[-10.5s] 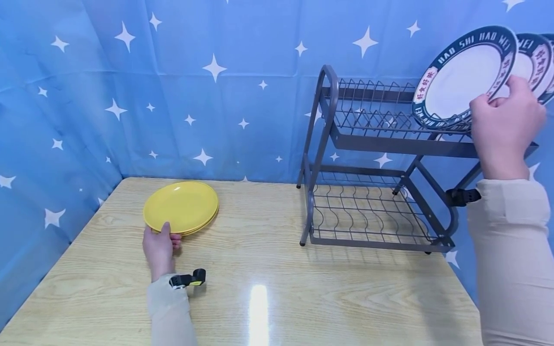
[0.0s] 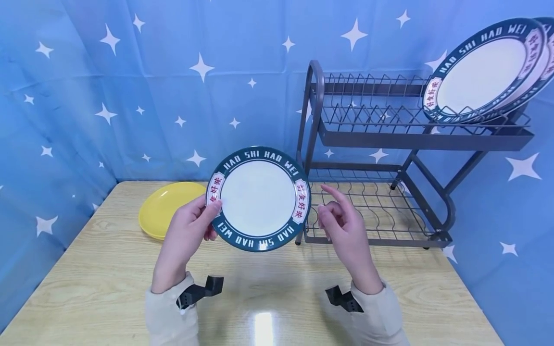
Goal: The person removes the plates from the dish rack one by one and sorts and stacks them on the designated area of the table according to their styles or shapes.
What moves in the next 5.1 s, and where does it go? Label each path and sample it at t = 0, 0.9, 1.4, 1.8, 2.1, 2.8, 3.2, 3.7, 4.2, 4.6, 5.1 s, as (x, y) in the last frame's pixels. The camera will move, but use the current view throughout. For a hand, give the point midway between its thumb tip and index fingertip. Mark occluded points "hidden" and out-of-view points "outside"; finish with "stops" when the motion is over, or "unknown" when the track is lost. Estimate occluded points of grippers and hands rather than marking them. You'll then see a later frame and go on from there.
white plate with green lettered rim: (258, 198) (239, 201) (238, 223) (235, 222) (235, 222) (242, 225) (245, 226) stops
left hand: (227, 203) (216, 204) (217, 216) (217, 218) (217, 221) (223, 224) (227, 226) (229, 229) stops
right hand: (328, 196) (342, 199) (359, 195) (387, 194) (416, 183) (485, 139) (512, 122) (528, 99) (525, 84) (525, 82) (521, 86)

